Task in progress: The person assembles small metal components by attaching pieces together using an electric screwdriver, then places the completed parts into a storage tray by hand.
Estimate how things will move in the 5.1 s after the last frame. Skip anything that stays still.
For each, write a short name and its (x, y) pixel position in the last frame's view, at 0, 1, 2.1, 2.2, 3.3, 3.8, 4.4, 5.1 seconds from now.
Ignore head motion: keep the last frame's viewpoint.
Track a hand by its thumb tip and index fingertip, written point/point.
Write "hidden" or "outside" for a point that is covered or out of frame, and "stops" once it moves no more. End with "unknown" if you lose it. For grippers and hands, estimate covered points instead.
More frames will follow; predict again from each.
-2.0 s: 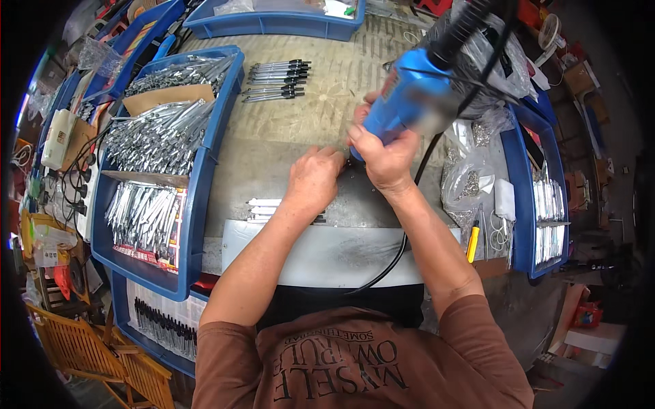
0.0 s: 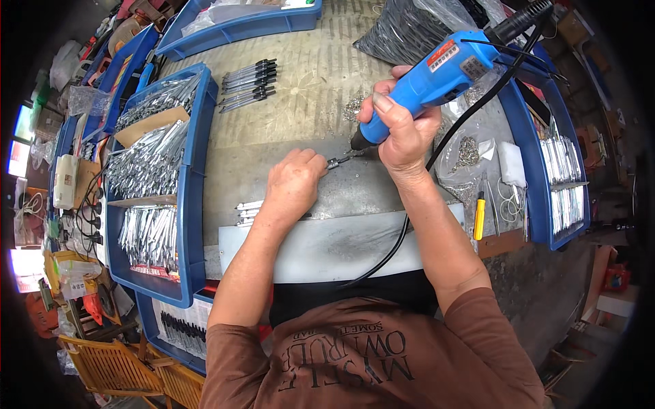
blue electric screwdriver: hidden (396, 81) (448, 94) (452, 96) hidden (461, 98) (461, 93) (460, 92)
metal drawing compass with black head: (330, 165) (331, 164) (308, 166) (305, 170) (274, 201) (274, 201) hidden hidden
metal drawing compass with black head: (245, 103) (245, 103) (245, 103) (245, 103) (245, 103) (252, 104) (304, 132) (300, 147)
left hand: (323, 171)/(319, 169) (326, 170)/(323, 170) (303, 170)/(299, 164) (299, 172)/(295, 166) (260, 148)/(260, 143) (257, 107)/(252, 101) (302, 135)/(300, 127) (298, 151)/(297, 143)

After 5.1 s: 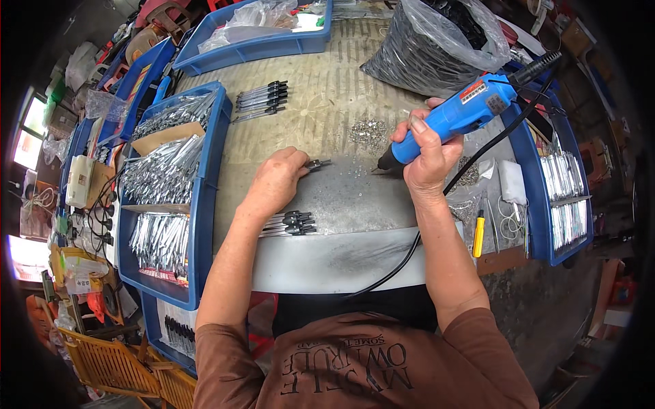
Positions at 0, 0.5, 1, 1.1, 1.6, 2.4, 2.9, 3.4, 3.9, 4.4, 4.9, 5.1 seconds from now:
blue electric screwdriver: (456, 115) (455, 116) (454, 117) (453, 116) (457, 115) (436, 106) (376, 89) (374, 90) (349, 77) (399, 93) (407, 95) (407, 96)
metal drawing compass with black head: (307, 167) (322, 167) (325, 166) (324, 166) (323, 164) (328, 165) (330, 166) (332, 166) (331, 163) stops
left hand: (306, 169)/(305, 163) (320, 171)/(319, 165) (323, 171)/(318, 166) (324, 171)/(318, 167) (323, 168)/(317, 163) (327, 170)/(322, 168) (330, 171)/(327, 169) (331, 172)/(328, 169) (325, 171)/(329, 169) (325, 167)/(321, 166) stops
right hand: (419, 121)/(429, 99) (420, 120)/(429, 100) (417, 122)/(428, 100) (415, 121)/(427, 99) (419, 121)/(428, 100) (394, 119)/(406, 94) (332, 116)/(349, 86) (332, 118)/(348, 88) (313, 118)/(322, 95) (351, 118)/(368, 83) (358, 116)/(375, 86) (359, 120)/(376, 88)

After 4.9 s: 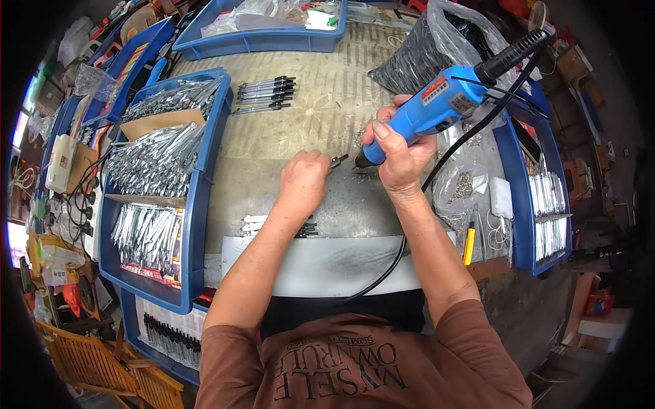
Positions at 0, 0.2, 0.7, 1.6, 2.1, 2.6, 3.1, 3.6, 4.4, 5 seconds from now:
blue electric screwdriver: (427, 110) (426, 112) (420, 105) (385, 91) (338, 78) (459, 125) (454, 128) (452, 127) (449, 122) (451, 115)
metal drawing compass with black head: (332, 164) (331, 164) (331, 162) (334, 164) (323, 168) (310, 172) (285, 206) hidden hidden hidden
bunch of metal compasses with black heads: (262, 225) (262, 225) (262, 225) (262, 225) (262, 225) (262, 225) (262, 225) (283, 223) (290, 221) (291, 222)
left hand: (326, 170)/(323, 169) (327, 170)/(323, 169) (323, 168)/(323, 169) (324, 170)/(326, 169) (320, 173)/(328, 168) (307, 175)/(303, 168) (284, 208)/(282, 200) (292, 232)/(291, 197) (301, 224)/(298, 194) (297, 225)/(299, 202)
right hand: (379, 125)/(396, 97) (379, 128)/(396, 99) (377, 119)/(391, 92) (343, 110)/(358, 86) (308, 115)/(323, 94) (415, 131)/(427, 105) (420, 134)/(429, 110) (418, 133)/(426, 111) (422, 123)/(430, 100) (421, 117)/(427, 96)

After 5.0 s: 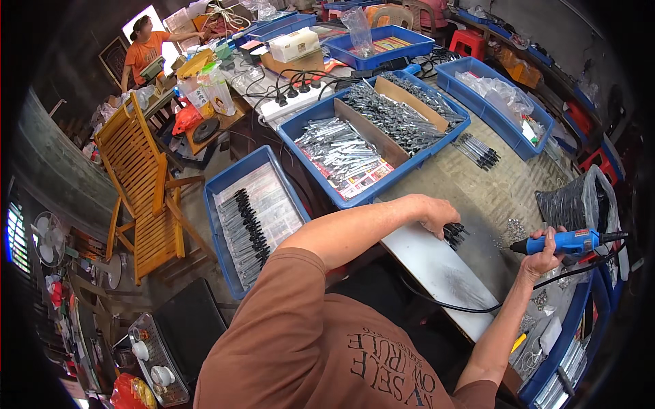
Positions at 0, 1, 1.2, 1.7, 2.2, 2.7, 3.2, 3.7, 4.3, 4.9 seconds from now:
blue electric screwdriver: (565, 242) (565, 242) (565, 241) (566, 242) (565, 240) (567, 238) (569, 237) (580, 238) (580, 251) (579, 252)
bunch of metal compasses with black heads: (445, 230) (445, 232) (443, 233) (448, 228) (457, 216) (410, 240) (278, 227) (228, 183) (234, 185) (237, 186)
left hand: (438, 239)/(449, 228) (438, 238)/(447, 229) (438, 238)/(445, 228) (443, 235)/(447, 224) (459, 224)/(461, 213) (423, 249)/(425, 235) (302, 235)/(299, 222) (241, 189)/(238, 181) (242, 191)/(240, 185) (245, 193)/(243, 187)
right hand: (551, 230)/(559, 223) (552, 230)/(560, 223) (552, 230)/(560, 223) (552, 229)/(560, 222) (551, 228)/(560, 220) (555, 226)/(563, 221) (560, 225)/(565, 220) (567, 229)/(573, 223) (579, 240)/(581, 234) (573, 241)/(578, 233)

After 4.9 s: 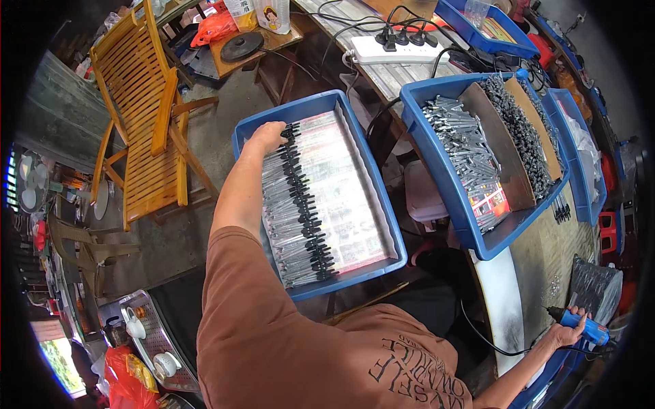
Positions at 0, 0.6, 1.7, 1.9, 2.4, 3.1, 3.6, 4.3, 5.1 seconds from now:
left hand: (285, 142)/(283, 132) (283, 139)/(279, 129) (274, 129)/(281, 121) (262, 131)/(269, 122) (267, 135)/(271, 132) (265, 134)/(266, 131) (261, 138)/(266, 135) (267, 141)/(268, 137) (263, 134)/(266, 128)

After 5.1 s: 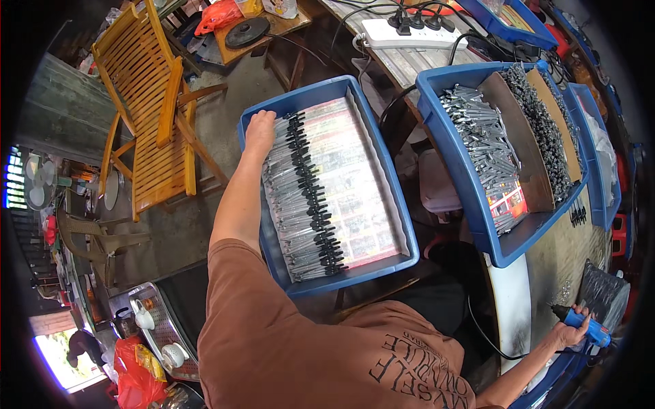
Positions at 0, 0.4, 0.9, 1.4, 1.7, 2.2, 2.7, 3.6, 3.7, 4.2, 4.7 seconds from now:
blue electric screwdriver: (586, 325) (586, 325) (588, 324) (587, 326) (586, 326) (584, 329) (583, 328) (577, 342) (577, 339) (569, 352) (569, 352)
bunch of metal compasses with black heads: (279, 127) (283, 127) (289, 125) (291, 131) (290, 128) (294, 133) (294, 133) (294, 133) (294, 133) hidden hidden
left hand: (271, 122)/(274, 116) (275, 125)/(276, 121) (283, 120)/(289, 112) (291, 124)/(297, 116) (284, 123)/(295, 111) (290, 127)/(300, 121) (290, 129)/(303, 125) (289, 155)/(297, 142) (310, 173)/(316, 162) (497, 290)/(512, 296) (557, 206)/(562, 203)
right hand: (589, 317)/(591, 310) (589, 316)/(592, 310) (590, 317)/(593, 309) (588, 317)/(591, 311) (587, 318)/(590, 311) (585, 319)/(588, 313) (584, 320)/(586, 313) (579, 330)/(583, 326) (580, 327)/(583, 324) (574, 342)/(577, 339) (573, 341)/(575, 337)

